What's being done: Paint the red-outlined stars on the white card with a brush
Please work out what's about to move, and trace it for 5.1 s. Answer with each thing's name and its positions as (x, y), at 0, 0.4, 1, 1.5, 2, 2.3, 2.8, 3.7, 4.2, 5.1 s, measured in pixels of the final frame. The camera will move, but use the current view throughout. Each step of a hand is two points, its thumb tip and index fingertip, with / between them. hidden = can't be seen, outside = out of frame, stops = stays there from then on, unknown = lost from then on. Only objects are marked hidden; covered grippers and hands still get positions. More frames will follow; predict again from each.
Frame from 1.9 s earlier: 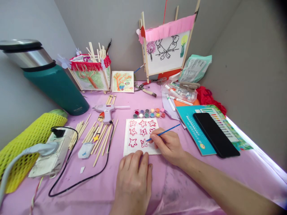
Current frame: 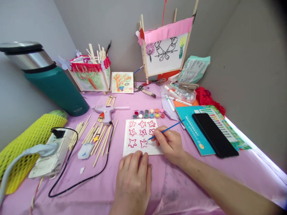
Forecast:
thin blue paintbrush: (165, 130) (165, 129) (164, 132) (164, 133) (168, 124) (164, 113) (149, 108) (165, 133) stops
right hand: (156, 133)/(154, 139) (157, 130)/(155, 137) (157, 132)/(157, 142) (155, 135)/(154, 145) (159, 125)/(155, 128) (154, 114)/(150, 118) (144, 109)/(142, 114) (158, 134)/(155, 143) (156, 135)/(154, 145) (157, 135)/(156, 145)

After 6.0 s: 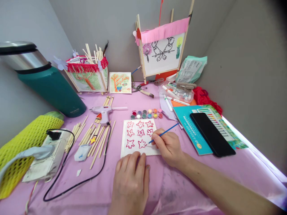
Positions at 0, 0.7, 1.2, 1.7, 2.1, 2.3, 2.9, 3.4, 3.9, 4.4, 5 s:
right hand: (155, 135)/(154, 146) (154, 135)/(152, 145) (155, 134)/(154, 145) (155, 134)/(153, 143) (154, 135)/(152, 141) (153, 136)/(152, 142) (152, 136)/(150, 143) (152, 136)/(149, 141) (152, 135)/(149, 140) (152, 136)/(148, 141) (151, 136)/(147, 142)

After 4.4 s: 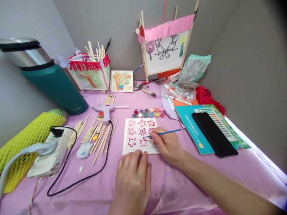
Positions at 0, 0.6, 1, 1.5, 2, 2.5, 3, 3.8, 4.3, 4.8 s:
right hand: (154, 134)/(150, 140) (153, 135)/(149, 140) (153, 136)/(150, 142) (151, 136)/(150, 143) (150, 135)/(149, 142) (151, 136)/(150, 146) (151, 137)/(149, 144) (151, 138)/(149, 147) (153, 137)/(151, 147) (154, 136)/(153, 145)

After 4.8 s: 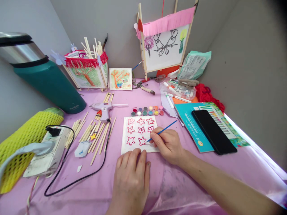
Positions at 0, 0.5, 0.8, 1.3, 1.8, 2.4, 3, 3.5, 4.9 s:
right hand: (153, 134)/(151, 143) (154, 134)/(154, 144) (154, 133)/(155, 144) (155, 133)/(152, 141) (155, 133)/(153, 140) (155, 132)/(152, 140) (156, 131)/(153, 138) (155, 131)/(152, 136) (154, 132)/(150, 137)

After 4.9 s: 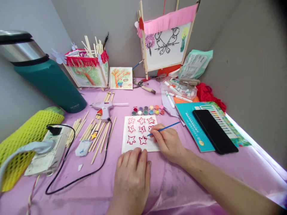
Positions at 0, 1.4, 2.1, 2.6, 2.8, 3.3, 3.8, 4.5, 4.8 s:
thin blue paintbrush: (163, 128) (162, 132) (162, 133) (161, 133) (161, 134) (162, 134) (162, 135) (162, 133) (163, 132)
right hand: (155, 132)/(151, 137) (153, 134)/(149, 140) (151, 135)/(147, 139) (151, 135)/(146, 140) (151, 135)/(146, 141) (152, 137)/(147, 142) (152, 138)/(148, 144) (154, 137)/(151, 144) (154, 136)/(152, 144)

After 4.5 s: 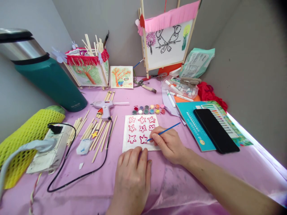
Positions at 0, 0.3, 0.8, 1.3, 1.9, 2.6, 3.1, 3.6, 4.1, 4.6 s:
right hand: (155, 135)/(152, 143) (155, 135)/(152, 143) (155, 135)/(153, 143) (156, 133)/(154, 142) (157, 133)/(154, 140) (157, 133)/(153, 140) (158, 131)/(156, 140) (158, 131)/(155, 138) (156, 132)/(151, 137) (155, 132)/(152, 138)

